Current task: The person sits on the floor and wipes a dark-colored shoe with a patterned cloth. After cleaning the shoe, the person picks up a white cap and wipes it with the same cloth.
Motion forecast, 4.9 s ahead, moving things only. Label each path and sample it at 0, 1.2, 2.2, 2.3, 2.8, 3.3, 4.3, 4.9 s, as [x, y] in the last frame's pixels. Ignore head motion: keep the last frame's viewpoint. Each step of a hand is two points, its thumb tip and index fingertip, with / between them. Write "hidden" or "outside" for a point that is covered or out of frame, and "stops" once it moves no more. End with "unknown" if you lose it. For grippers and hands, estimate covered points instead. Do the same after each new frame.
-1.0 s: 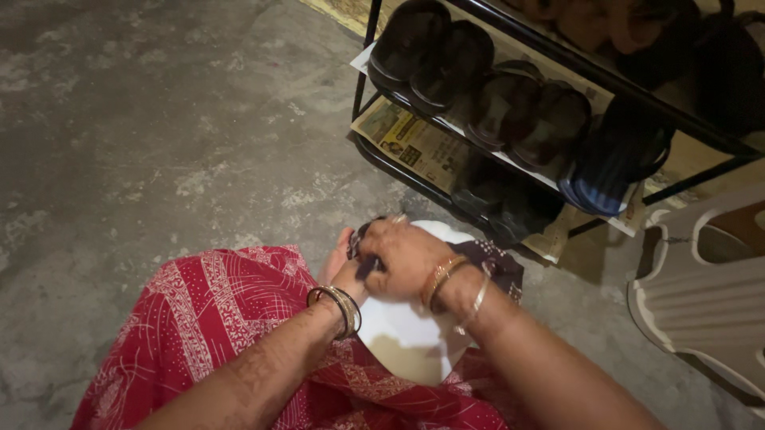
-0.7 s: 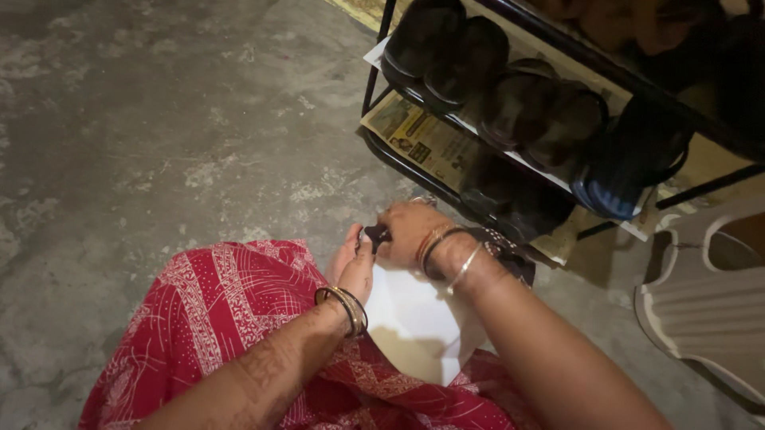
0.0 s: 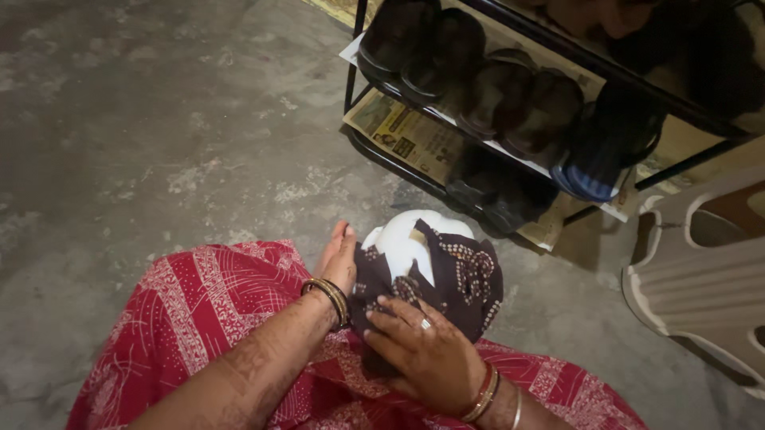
white hard hat: [421, 288] [421, 295] [419, 297] [419, 297] [417, 294] [416, 285] [412, 275] [413, 274]
dark patterned cloth: [445, 282] [462, 225] [485, 280] [485, 280] [484, 278] [484, 284] [438, 320] [410, 332]
left hand: [349, 229]/[344, 221] [368, 253]/[345, 231] [367, 253]/[344, 228] [366, 253]/[343, 228] [361, 250]/[343, 226] [357, 244]/[343, 224] [347, 253]/[337, 232] [350, 250]/[339, 230]
right hand: [388, 379]/[367, 334] [449, 197]/[440, 202] [488, 227]/[485, 231] [488, 226]/[483, 232] [488, 225]/[487, 233] [495, 230]/[497, 234] [423, 319]/[452, 295] [377, 347]/[401, 311]

